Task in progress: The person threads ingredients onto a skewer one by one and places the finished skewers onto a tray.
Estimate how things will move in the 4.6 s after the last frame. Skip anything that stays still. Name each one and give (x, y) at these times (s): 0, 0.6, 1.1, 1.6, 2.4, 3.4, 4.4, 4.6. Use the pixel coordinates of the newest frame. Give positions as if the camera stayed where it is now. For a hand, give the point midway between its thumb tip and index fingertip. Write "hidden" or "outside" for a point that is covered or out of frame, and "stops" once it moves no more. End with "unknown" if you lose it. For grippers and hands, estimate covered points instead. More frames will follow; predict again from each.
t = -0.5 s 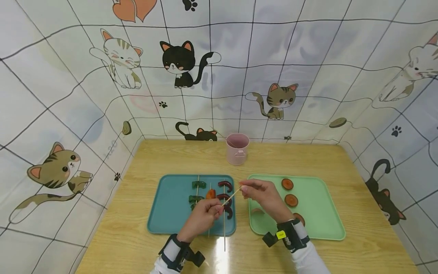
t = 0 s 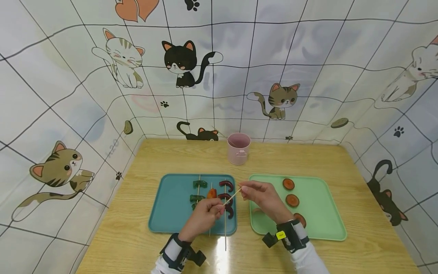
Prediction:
small pink shrimp: (240, 186) (240, 189) (240, 190) (230, 197) (224, 198) stops
right hand: (244, 187) (243, 193) (243, 191) (233, 200) (246, 186) (258, 194) (257, 193) (255, 189)

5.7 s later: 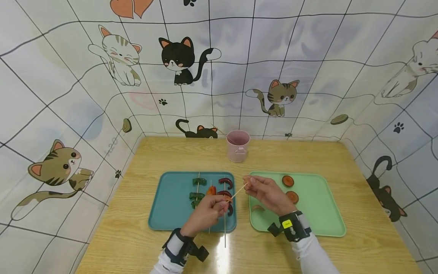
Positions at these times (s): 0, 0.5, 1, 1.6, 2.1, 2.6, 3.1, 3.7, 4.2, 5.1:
wooden skewer: (227, 201) (228, 201) (228, 202) (227, 203) (227, 200) (226, 199) (221, 197) (214, 199) stops
small pink shrimp: (228, 199) (229, 199) (228, 200) (228, 202) (227, 199) (226, 198) (221, 196) (215, 196) stops
small pink shrimp: (246, 180) (245, 181) (243, 185) (240, 188) (232, 191) (233, 189) (228, 190) (222, 191) stops
small pink shrimp: (257, 207) (257, 207) (257, 207) (257, 207) (257, 207) (257, 207) (257, 207) (257, 207) (256, 206) (256, 197)
left hand: (228, 207) (230, 207) (228, 207) (229, 207) (227, 207) (227, 205) (223, 204) (217, 204) stops
right hand: (250, 179) (248, 182) (244, 187) (242, 194) (236, 195) (235, 193) (243, 187) (256, 201) (257, 208) (258, 194)

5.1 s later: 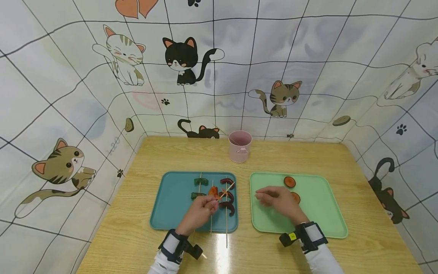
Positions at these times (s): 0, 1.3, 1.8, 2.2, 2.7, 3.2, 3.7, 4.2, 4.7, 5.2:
wooden skewer: (218, 200) (232, 203) (233, 201) (233, 201) (231, 203) (233, 204) (232, 207) (231, 207) (201, 208) (180, 200)
small pink shrimp: (218, 198) (231, 200) (231, 200) (231, 200) (230, 202) (229, 203) (228, 205) (226, 203) (203, 194) (184, 194)
small pink shrimp: (225, 193) (238, 194) (238, 194) (238, 195) (237, 197) (237, 198) (235, 199) (231, 196) (207, 184) (186, 186)
small pink shrimp: (259, 197) (250, 181) (248, 184) (245, 186) (243, 189) (243, 189) (241, 191) (235, 187) (211, 177) (187, 178)
left hand: (218, 206) (231, 208) (232, 207) (231, 208) (232, 210) (233, 210) (229, 211) (228, 207) (206, 196) (186, 197)
right hand: (260, 195) (255, 180) (252, 183) (250, 187) (248, 190) (246, 192) (244, 194) (240, 188) (238, 188) (239, 195)

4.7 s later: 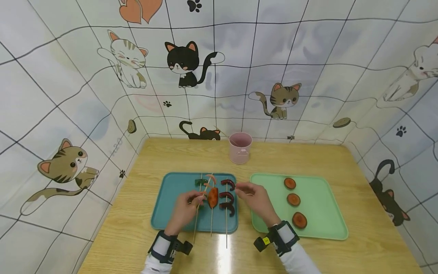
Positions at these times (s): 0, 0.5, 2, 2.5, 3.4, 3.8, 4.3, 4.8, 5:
wooden skewer: (200, 204) (176, 196) (171, 205) (177, 189) stops
small pink shrimp: (203, 194) (184, 194) (182, 200) stops
small pink shrimp: (207, 185) (186, 187) (182, 192) stops
small pink shrimp: (211, 177) (188, 179) (184, 185) stops
left hand: (207, 197) (187, 197) (183, 202) (182, 191) (221, 152) (231, 146) (240, 145) stops
right hand: (238, 188) (239, 195) (239, 198) (242, 190) (251, 145) (243, 138) (235, 141) stops

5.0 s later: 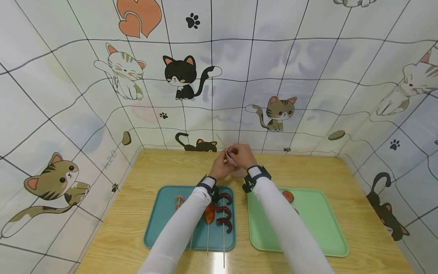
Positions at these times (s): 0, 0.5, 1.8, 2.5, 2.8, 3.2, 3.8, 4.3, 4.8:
wooden skewer: (225, 149) (240, 141) (240, 189) (232, 210) (228, 211) (216, 210) (209, 207) (210, 207) (212, 210)
left hand: (237, 157) (238, 156) (238, 191) (239, 215) (232, 217) (221, 215) (213, 213) (213, 215) (215, 217)
right hand: (232, 152) (244, 145) (251, 180) (243, 202) (242, 204) (255, 196) (295, 187) (293, 195) (290, 194)

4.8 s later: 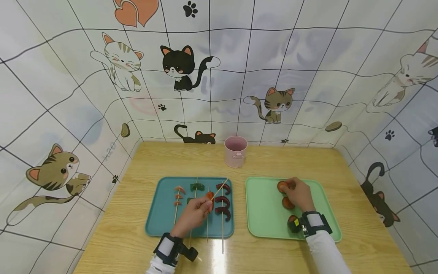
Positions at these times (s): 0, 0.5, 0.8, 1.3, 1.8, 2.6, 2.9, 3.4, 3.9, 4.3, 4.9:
wooden skewer: (211, 199) (211, 203) (216, 205) (223, 209) (228, 211) (226, 211) (227, 209) (226, 208) (225, 208) (224, 209) (214, 204)
round brown mushroom: (283, 186) (279, 181) (273, 175) (266, 172) (263, 173) (258, 179) (248, 186) (235, 197) (231, 203) (231, 204) (221, 198)
left hand: (214, 207) (215, 209) (218, 212) (226, 216) (230, 219) (230, 218) (231, 216) (230, 214) (229, 215) (229, 215) (219, 209)
right hand: (287, 185) (282, 178) (277, 172) (270, 169) (266, 170) (260, 176) (251, 185) (238, 197) (234, 202) (235, 200) (256, 189)

